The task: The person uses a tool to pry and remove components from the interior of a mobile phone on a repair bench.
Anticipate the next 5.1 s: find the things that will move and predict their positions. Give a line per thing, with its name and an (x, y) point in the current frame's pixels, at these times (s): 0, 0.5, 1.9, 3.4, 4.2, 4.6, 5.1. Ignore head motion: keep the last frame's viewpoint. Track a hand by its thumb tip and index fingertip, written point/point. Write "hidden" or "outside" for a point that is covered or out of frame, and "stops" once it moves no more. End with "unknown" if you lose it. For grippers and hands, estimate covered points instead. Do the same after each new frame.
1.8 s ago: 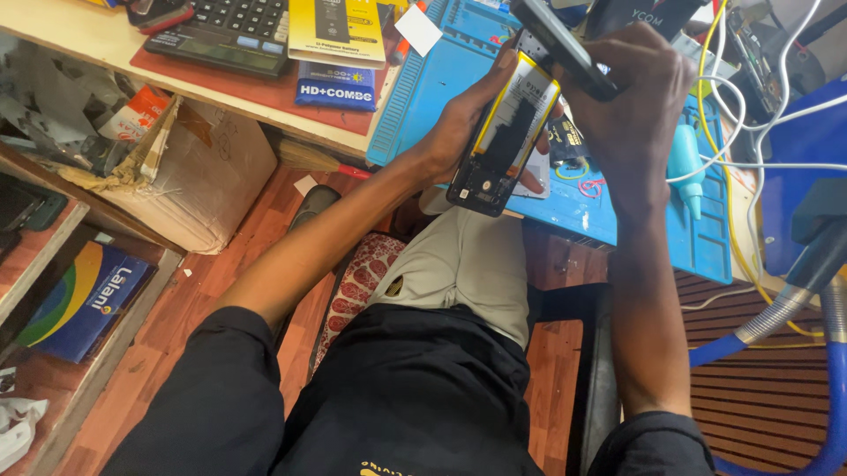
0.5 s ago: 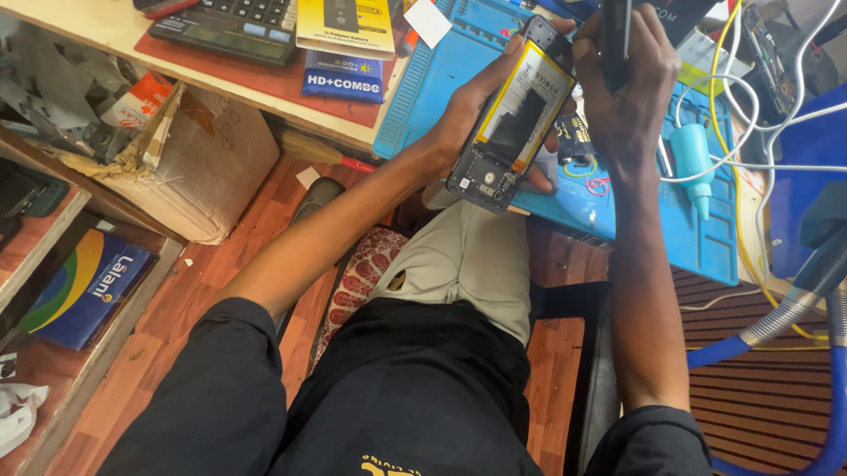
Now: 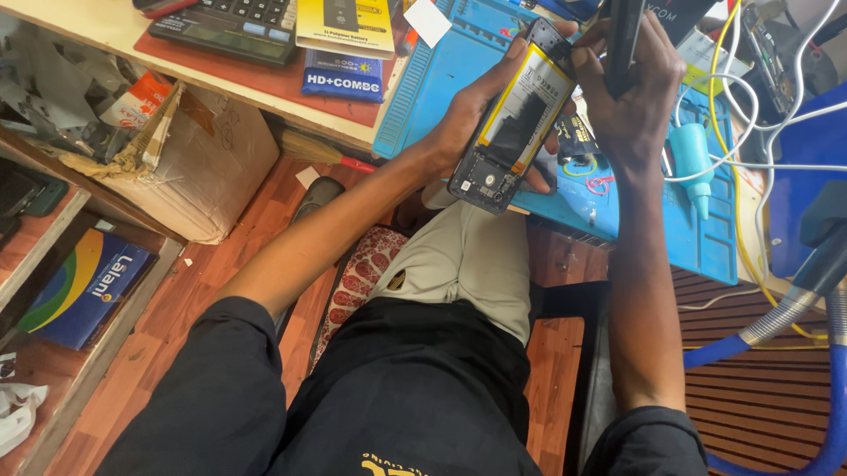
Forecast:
opened phone with yellow-edged battery: (516, 119) (519, 122) (499, 117) (501, 127) (500, 130) stops
dark slim smartphone: (623, 40) (599, 43) (623, 52) (704, 40) (699, 26) (699, 28) (687, 29)
left hand: (510, 41)/(569, 28) (507, 45)/(563, 39) (487, 16)/(532, 40) (503, 22)/(553, 54) (506, 23)/(552, 59) stops
right hand: (586, 59)/(593, 48) (585, 58)/(584, 44) (591, 113)/(608, 47) (604, 44)/(643, 22) (610, 33)/(638, 21) (607, 36)/(637, 20) (607, 33)/(638, 10)

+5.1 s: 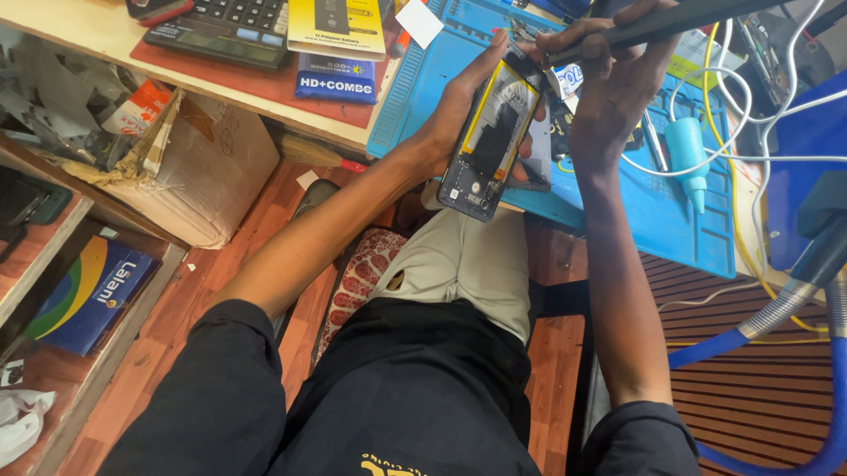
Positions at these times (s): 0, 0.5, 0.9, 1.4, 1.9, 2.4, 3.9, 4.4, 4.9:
opened phone with yellow-edged battery: (492, 132) (467, 83) (439, 71) (441, 71) (475, 80) (526, 110) (511, 135) (505, 136) (505, 124)
dark slim smartphone: (675, 24) (625, 27) (537, 89) (487, 117) (583, 46) (649, 40) (577, 84) (541, 112) (571, 101)
left hand: (497, 23)/(546, 60) (422, 4)/(492, 35) (368, 9)/(440, 8) (378, 9)/(448, 18) outside/(504, 8) outside/(595, 39) (533, 16)/(567, 89) (520, 15)/(561, 84) (518, 13)/(566, 72)
right hand: (595, 29)/(627, 6) (612, 76)/(604, 56) (541, 129)/(536, 109) (499, 152)/(509, 130) (571, 90)/(571, 85) (602, 45)/(617, 38) (568, 99)/(570, 61) (555, 83)/(550, 57) (567, 99)/(554, 73)

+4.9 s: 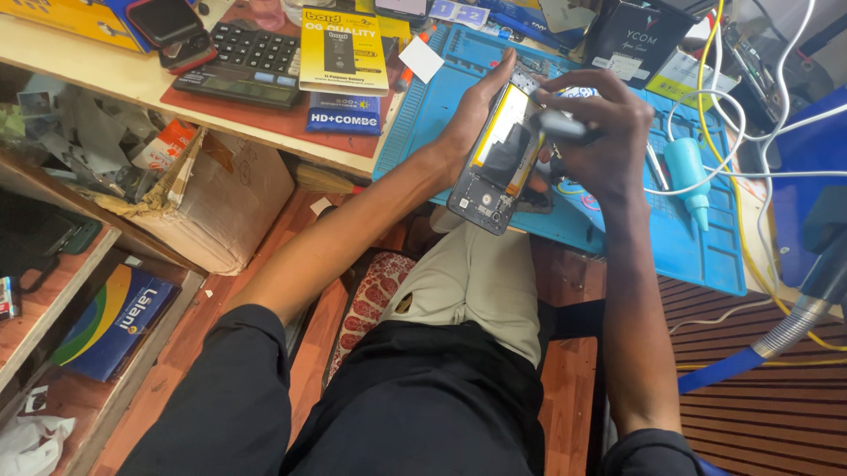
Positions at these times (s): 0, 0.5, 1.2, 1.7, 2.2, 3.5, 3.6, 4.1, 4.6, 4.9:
opened phone with yellow-edged battery: (502, 149) (504, 155) (503, 159) (503, 159) (502, 160) (501, 161) (501, 161) (477, 101) (451, 81) (456, 88)
dark slim smartphone: (562, 126) (703, 63) (692, 83) (687, 84) (682, 89) (683, 87) (683, 87) (670, 67) (547, 125) (527, 127)
grey phone back cover: (537, 189) (537, 189) (537, 189) (537, 189) (537, 189) (537, 189) (537, 189) (537, 189) (537, 189) (513, 160)
left hand: (506, 49)/(556, 99) (508, 56)/(552, 93) (513, 60)/(558, 93) (514, 58)/(555, 100) (515, 62)/(553, 97) (513, 61)/(554, 94) (514, 63)/(554, 93) (421, 20)/(485, 25) (400, 7)/(460, 23) (411, 14)/(465, 27)
right hand: (559, 124)/(544, 101) (669, 78)/(709, 42) (607, 85)/(646, 65) (596, 90)/(635, 67) (588, 91)/(625, 74) (590, 89)/(627, 73) (593, 90)/(626, 73) (630, 80)/(651, 64) (549, 156)/(560, 143) (514, 180)/(561, 132)

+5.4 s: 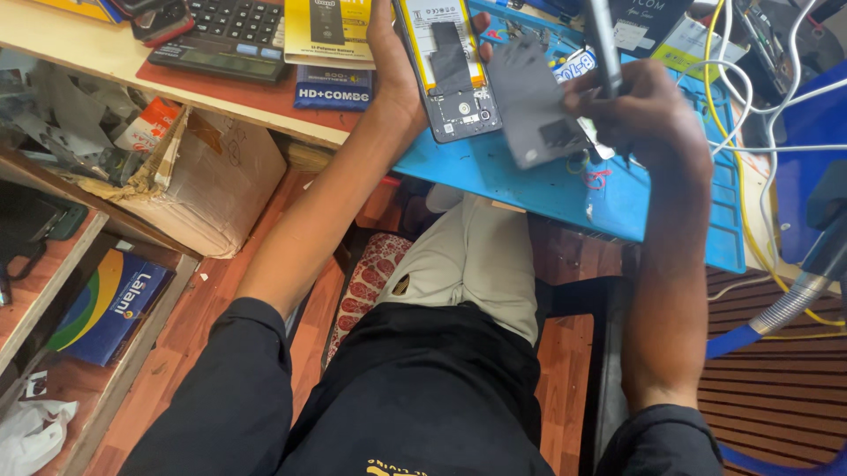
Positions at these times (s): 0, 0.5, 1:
dark slim smartphone: (602, 40) (668, 25) (602, 34)
grey phone back cover: (532, 103) (582, 49) (551, 87)
right hand: (576, 106)/(572, 96) (621, 56)/(623, 47) (584, 89)/(585, 80)

